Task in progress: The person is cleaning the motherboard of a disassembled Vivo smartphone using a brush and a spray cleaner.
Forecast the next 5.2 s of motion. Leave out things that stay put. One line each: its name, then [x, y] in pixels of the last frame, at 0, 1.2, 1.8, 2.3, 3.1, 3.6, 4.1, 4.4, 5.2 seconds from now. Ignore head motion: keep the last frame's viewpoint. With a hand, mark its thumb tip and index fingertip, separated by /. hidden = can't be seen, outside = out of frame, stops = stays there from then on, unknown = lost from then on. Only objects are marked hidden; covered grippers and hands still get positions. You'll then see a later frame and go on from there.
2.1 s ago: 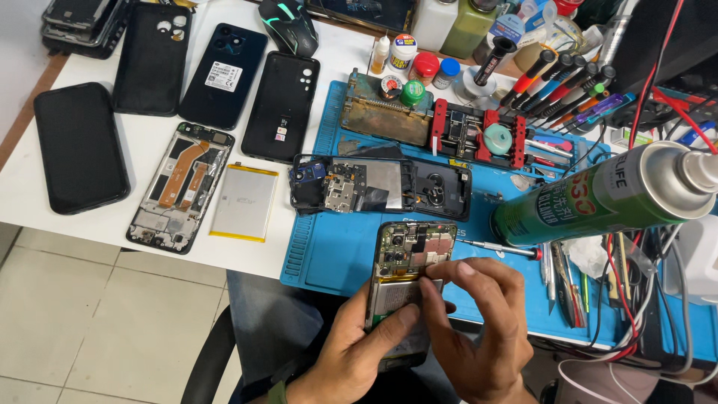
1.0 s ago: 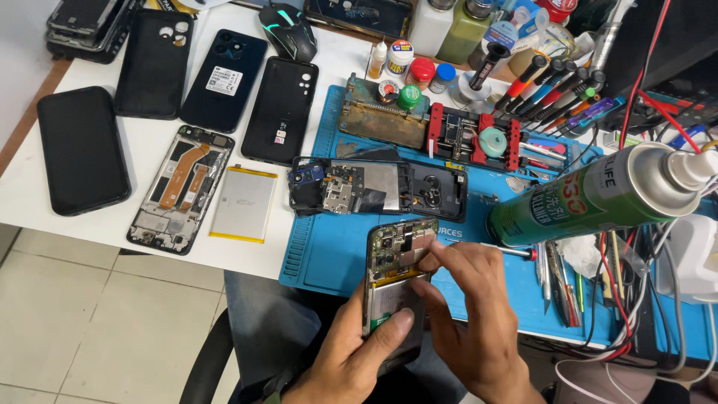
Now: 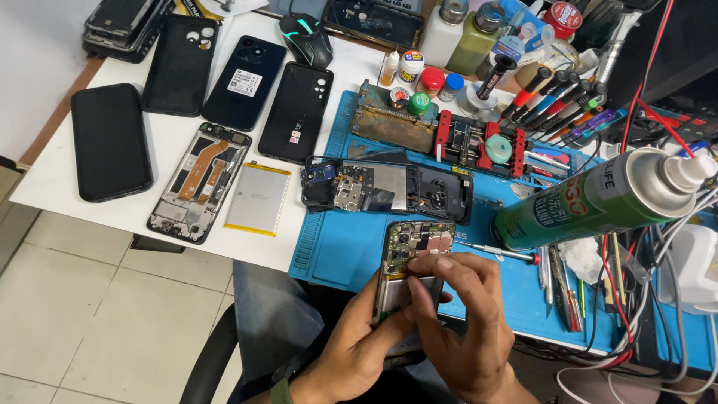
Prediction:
opened smartphone with exposed motherboard and battery: [412, 287] [408, 287] [411, 287] [400, 285] [396, 286] [384, 283] [340, 281] [340, 278] [345, 284]
black cleaning brush: hidden hidden hidden hidden hidden [591, 224] [494, 6] [492, 14] [484, 173]
left hand: [420, 304]/[430, 260] [401, 271]/[421, 250] [414, 273]/[420, 259] [406, 274]/[405, 256] [404, 273]/[403, 255] [386, 270]/[387, 251] [341, 268]/[345, 254] [341, 263]/[344, 252] [347, 277]/[351, 260]
right hand: [416, 283]/[441, 263] [427, 284]/[426, 264] [432, 314]/[437, 284] [661, 271]/[658, 262] [595, 280]/[600, 283] [622, 286]/[625, 244] [527, 24]/[521, 25] [516, 20]/[520, 21] [516, 32]/[509, 17]

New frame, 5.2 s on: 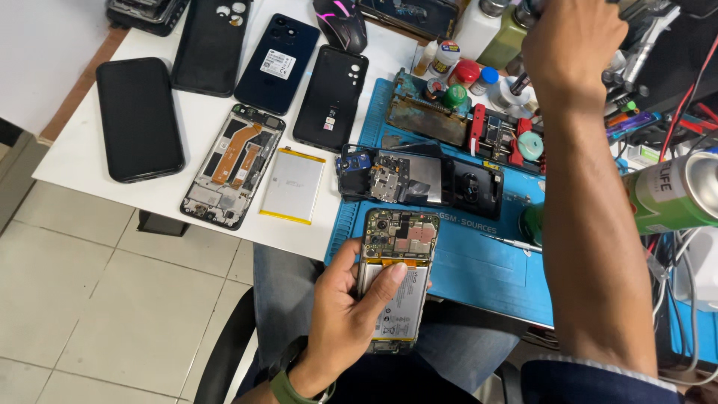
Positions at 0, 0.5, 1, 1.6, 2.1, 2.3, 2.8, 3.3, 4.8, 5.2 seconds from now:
opened smartphone with exposed motherboard and battery: [395, 279] [408, 310] [429, 327] [433, 326] [447, 325] [438, 323] [438, 321] [446, 325] [450, 320] [433, 312]
black cleaning brush: [521, 172] [517, 320] [516, 329] [531, 329] [534, 330] [527, 323] [540, 340] [495, 321] [506, 327] [542, 317]
left hand: [399, 273]/[398, 255] [409, 302]/[406, 273] [431, 322]/[425, 297] [442, 320]/[435, 291] [452, 319]/[443, 294] [443, 316]/[436, 287] [444, 318]/[436, 293] [450, 322]/[442, 301] [459, 326]/[454, 287] [442, 315]/[431, 280]
right hand: [556, 32]/[550, 16] [565, 348]/[551, 310] [565, 396]/[542, 308] [579, 351]/[544, 309] [576, 355]/[571, 316] [560, 337]/[552, 312] [578, 365]/[567, 318] [528, 329]/[525, 300] [534, 337]/[527, 310] [575, 344]/[563, 308]

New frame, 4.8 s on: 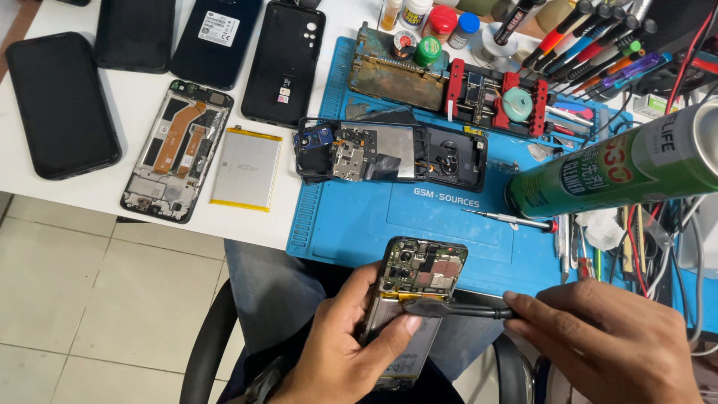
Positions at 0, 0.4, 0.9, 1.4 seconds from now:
opened smartphone with exposed motherboard and battery: [412, 309] [393, 301] stops
black cleaning brush: [480, 311] [522, 297] [433, 297] [455, 294]
left hand: [419, 316]/[419, 271] [400, 305]/[394, 264] [399, 306]/[394, 267] [404, 301]/[390, 267]
right hand: [510, 320]/[502, 293] [557, 325]/[546, 287] [466, 310]/[461, 287] [488, 311]/[481, 285]

